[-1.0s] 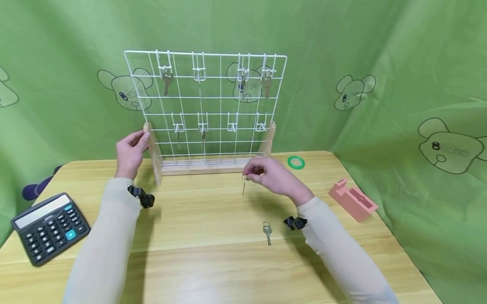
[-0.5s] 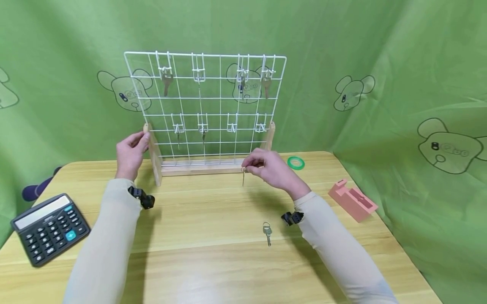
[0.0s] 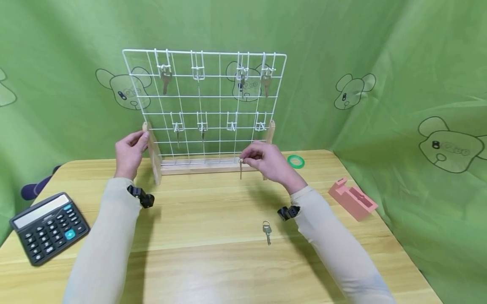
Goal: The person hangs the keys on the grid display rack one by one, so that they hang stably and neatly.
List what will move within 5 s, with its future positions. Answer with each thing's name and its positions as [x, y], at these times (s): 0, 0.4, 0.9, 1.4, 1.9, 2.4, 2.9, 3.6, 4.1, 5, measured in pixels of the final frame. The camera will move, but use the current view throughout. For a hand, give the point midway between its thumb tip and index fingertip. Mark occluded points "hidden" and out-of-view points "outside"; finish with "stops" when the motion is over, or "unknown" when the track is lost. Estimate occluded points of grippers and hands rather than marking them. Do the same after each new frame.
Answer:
brass-colored key with ring: [241, 168] [239, 163] [237, 155] [233, 146] [235, 139] [234, 139] stops
right hand: [255, 160] [253, 154] [252, 146] [248, 135] [249, 129] [247, 130] [255, 140] [259, 162] [264, 182] [277, 216]

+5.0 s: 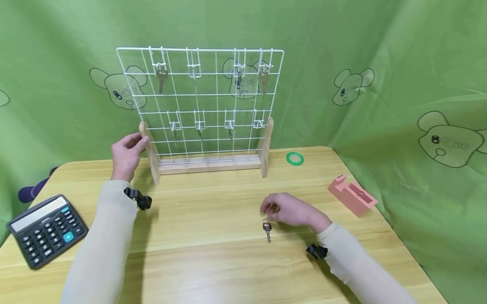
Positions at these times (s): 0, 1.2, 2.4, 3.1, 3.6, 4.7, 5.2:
silver square-headed key with ring: [268, 230] [270, 233] [260, 208] [258, 193] [260, 177] [264, 146] [265, 139]
right hand: [277, 214] [278, 219] [272, 197] [270, 184] [272, 168] [277, 137] [279, 129]

